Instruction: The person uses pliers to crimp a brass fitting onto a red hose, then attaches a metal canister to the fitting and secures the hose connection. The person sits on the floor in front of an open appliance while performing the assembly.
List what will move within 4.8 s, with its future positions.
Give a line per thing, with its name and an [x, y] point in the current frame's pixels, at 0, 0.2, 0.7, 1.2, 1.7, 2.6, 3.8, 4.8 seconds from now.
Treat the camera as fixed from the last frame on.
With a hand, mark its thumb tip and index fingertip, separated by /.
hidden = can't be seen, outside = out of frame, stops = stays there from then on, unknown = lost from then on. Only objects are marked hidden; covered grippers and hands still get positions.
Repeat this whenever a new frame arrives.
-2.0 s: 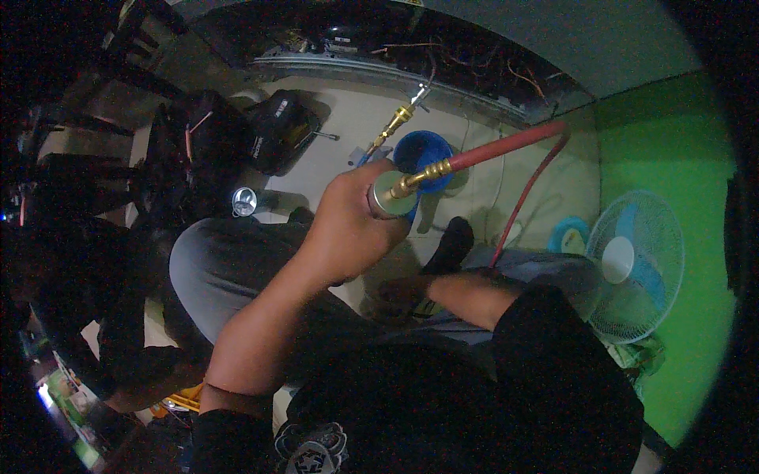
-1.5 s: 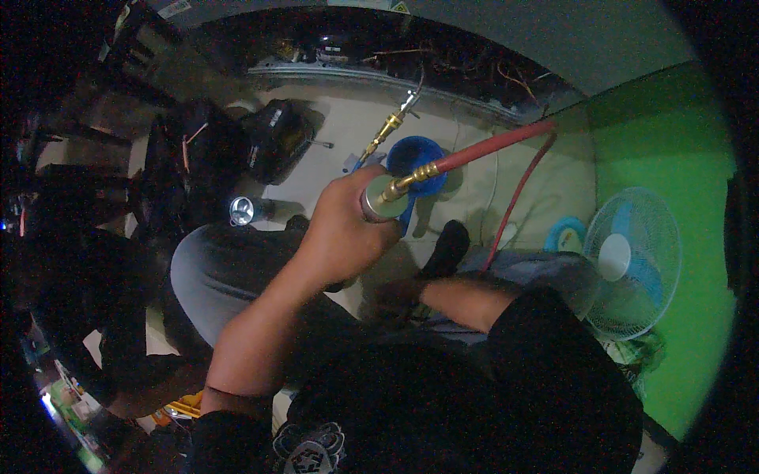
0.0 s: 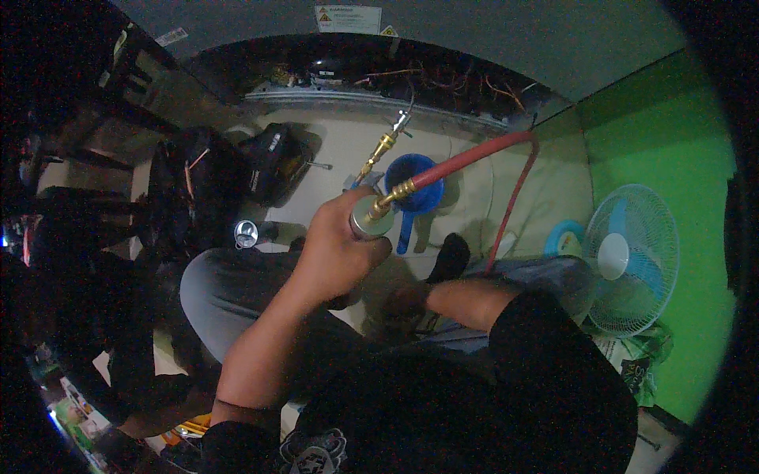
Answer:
silver metal canister: [370, 218] [373, 220] [374, 219] [373, 215] [372, 211] [315, 180] [321, 186] [325, 189]
red hose with brass fitting: [525, 136] [535, 143] [535, 142] [536, 139] [532, 132] [477, 100] [487, 105] [482, 97]
left hand: [383, 243]/[381, 215] [384, 247]/[382, 215] [386, 243]/[386, 212] [388, 241]/[388, 210] [386, 238]/[388, 207] [346, 203]/[338, 189] [353, 195]/[337, 168] [354, 200]/[336, 175]
right hand: [375, 317]/[371, 315] [380, 317]/[376, 315] [373, 316]/[369, 315] [377, 314]/[374, 313] [367, 308]/[364, 306] [347, 252]/[345, 246] [349, 251]/[344, 234] [443, 146]/[439, 152]

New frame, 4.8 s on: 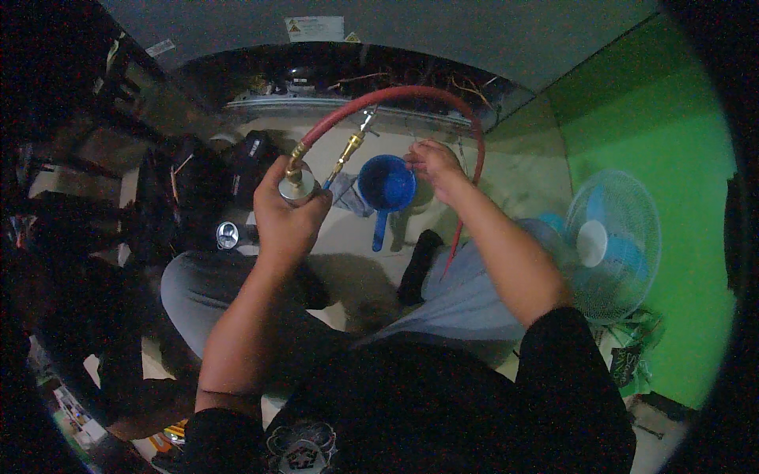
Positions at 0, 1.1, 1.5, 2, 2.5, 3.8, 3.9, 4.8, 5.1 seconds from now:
silver metal canister: [298, 185] [305, 188] [304, 189] [304, 190] [304, 189] [311, 191] stops
left hand: [324, 194]/[308, 171] [330, 197]/[315, 181] [329, 199]/[315, 184] [330, 199]/[313, 184] [328, 197]/[313, 182] [333, 201]/[320, 186] stops
right hand: [411, 144]/[408, 150] [421, 139]/[411, 144] [418, 144]/[409, 150] [417, 143]/[408, 156] [430, 126]/[413, 146] [424, 137]/[409, 156] [424, 138]/[410, 157] [422, 147]/[407, 168] [417, 150]/[405, 176]

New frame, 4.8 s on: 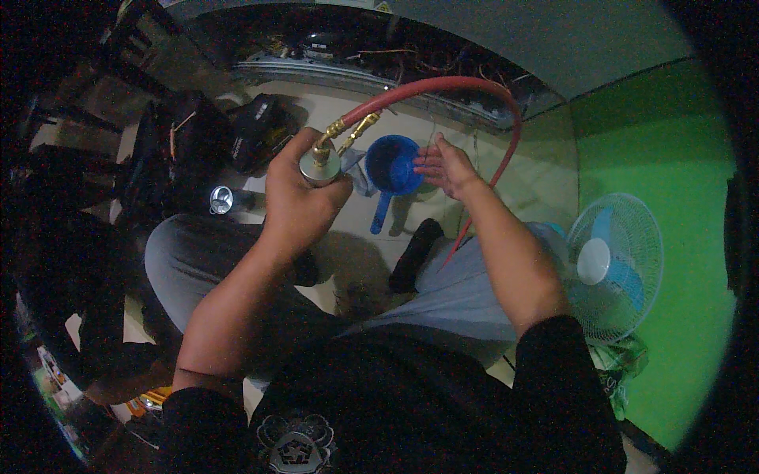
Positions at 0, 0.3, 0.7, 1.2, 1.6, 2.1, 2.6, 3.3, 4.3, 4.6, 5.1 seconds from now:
silver metal canister: [320, 166] [320, 165] [321, 164] [325, 164] [331, 164] [333, 162] [333, 159] [344, 159] [335, 166] [331, 162] [328, 166]
left hand: [341, 179]/[329, 156] [343, 179]/[329, 161] [341, 180]/[331, 154] [345, 175]/[332, 149] [353, 179]/[336, 147] [351, 179]/[334, 153] [351, 174]/[336, 148] [356, 171]/[342, 145] [356, 180]/[337, 149] [351, 178]/[333, 148] [350, 180]/[331, 141]
right hand: [437, 133]/[418, 153] [432, 136]/[414, 160] [430, 136]/[411, 161] [432, 134]/[411, 157] [432, 133]/[411, 155] [434, 132]/[413, 154] [433, 134]/[417, 154] [437, 132]/[421, 151] [429, 136]/[411, 157] [430, 133]/[420, 151] [440, 110]/[433, 113]

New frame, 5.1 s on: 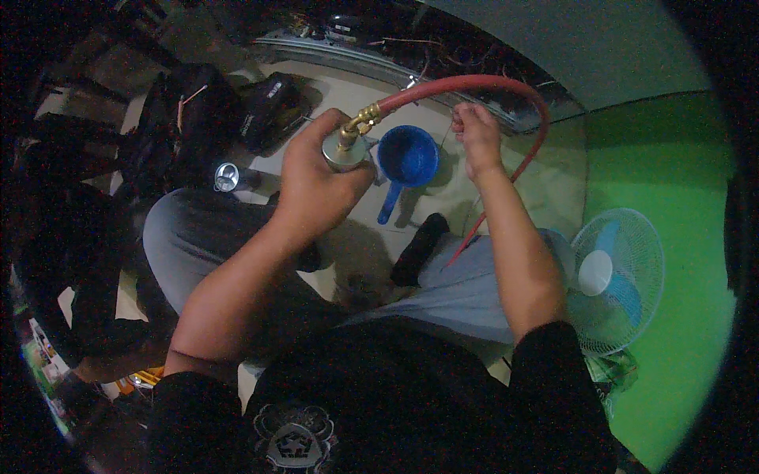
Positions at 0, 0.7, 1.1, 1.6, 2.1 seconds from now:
right hand: [462, 105]/[455, 108] [452, 117]/[448, 123] stops

